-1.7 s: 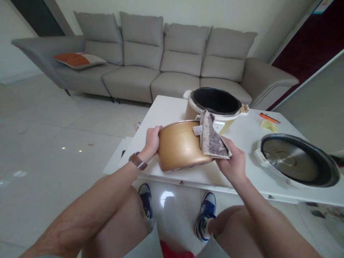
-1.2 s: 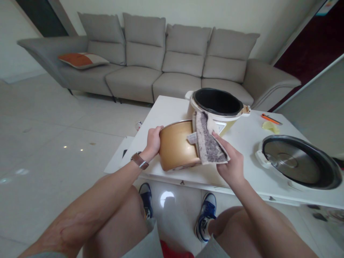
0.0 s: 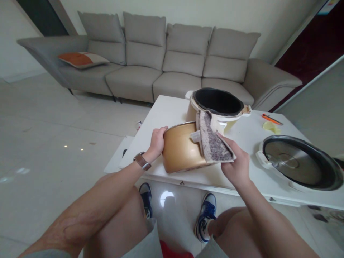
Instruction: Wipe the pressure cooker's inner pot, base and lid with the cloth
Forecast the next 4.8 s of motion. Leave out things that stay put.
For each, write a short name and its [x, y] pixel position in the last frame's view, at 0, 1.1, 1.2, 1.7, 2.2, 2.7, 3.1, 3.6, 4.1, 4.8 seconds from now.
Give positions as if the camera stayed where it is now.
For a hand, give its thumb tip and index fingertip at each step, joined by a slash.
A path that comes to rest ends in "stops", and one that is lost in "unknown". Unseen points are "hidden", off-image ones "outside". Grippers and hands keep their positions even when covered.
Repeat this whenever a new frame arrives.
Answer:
gold inner pot: [187, 147] [188, 147] [188, 147] [185, 147] [186, 148] [187, 147] [180, 149] [186, 147] stops
beige and grey cloth: [213, 141] [215, 141] [215, 141] [215, 138] [210, 143] [216, 139] [202, 150] [216, 140] [209, 141] [214, 138]
left hand: [167, 126]/[163, 136] [164, 128]/[162, 137] [164, 128]/[162, 137] [163, 126]/[160, 136] [164, 129]/[162, 139] [165, 127]/[164, 136] [164, 128]/[163, 137] stops
right hand: [221, 152]/[217, 136] [223, 155]/[219, 138] [223, 156]/[218, 138] [220, 153]/[216, 137] [219, 156]/[214, 138] [223, 153]/[219, 136] [209, 165]/[206, 150] [222, 154]/[219, 138] [219, 155]/[214, 136] [221, 153]/[216, 136]

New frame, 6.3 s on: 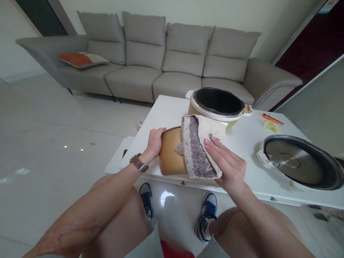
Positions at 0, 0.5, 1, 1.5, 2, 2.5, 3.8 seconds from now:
gold inner pot: [179, 150] [187, 149] [189, 150] [192, 149] [176, 152] [189, 148] [189, 150]
beige and grey cloth: [202, 146] [217, 141] [214, 142] [220, 140] [201, 146] [223, 141] [225, 143]
right hand: [210, 160]/[205, 145] [224, 154]/[219, 137] [223, 155]/[218, 138] [226, 154]/[221, 137] [211, 160]/[199, 147] [226, 150]/[222, 139] [225, 149]/[222, 143]

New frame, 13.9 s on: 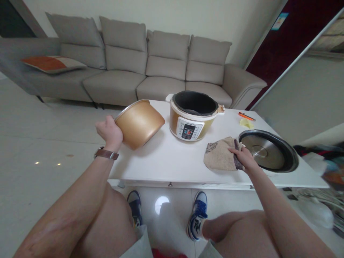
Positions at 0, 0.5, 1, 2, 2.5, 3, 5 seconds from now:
beige and grey cloth: [222, 155] [222, 159] [222, 158] [222, 158] [222, 158] [222, 158] [225, 162]
white and gold pressure cooker base: [193, 116] [193, 116] [193, 116] [193, 116] [193, 116] [193, 116] [185, 142]
left hand: [109, 118]/[108, 125] [126, 118]/[128, 131] [142, 125]/[138, 134] [142, 121]/[140, 126] [163, 104]/[167, 103] [159, 100]/[164, 99] [142, 127]/[147, 125]
right hand: [228, 148]/[230, 147] [232, 146]/[232, 145] [227, 147]/[226, 148] [219, 144]/[219, 144] [230, 118]/[224, 116] [230, 119]/[226, 114] [229, 160]/[231, 159]

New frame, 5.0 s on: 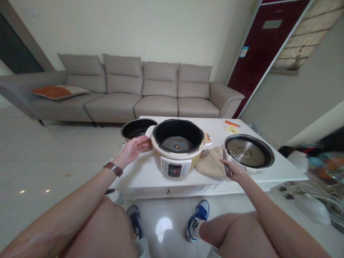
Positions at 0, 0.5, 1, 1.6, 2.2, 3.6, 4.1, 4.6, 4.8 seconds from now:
beige and grey cloth: [213, 163] [220, 153] [240, 134] [173, 135] [173, 142] [176, 137] [167, 138] [172, 124] [166, 138]
left hand: [140, 139]/[145, 137] [140, 139]/[147, 137] [146, 132]/[146, 134] [151, 132]/[150, 140] stops
right hand: [218, 162]/[219, 161] [225, 151]/[223, 150] [245, 135]/[250, 133] [180, 138]/[178, 139] [177, 147]/[177, 149] [187, 139]/[184, 140] [182, 142]/[176, 143] [184, 125]/[179, 126] [183, 137]/[178, 139]

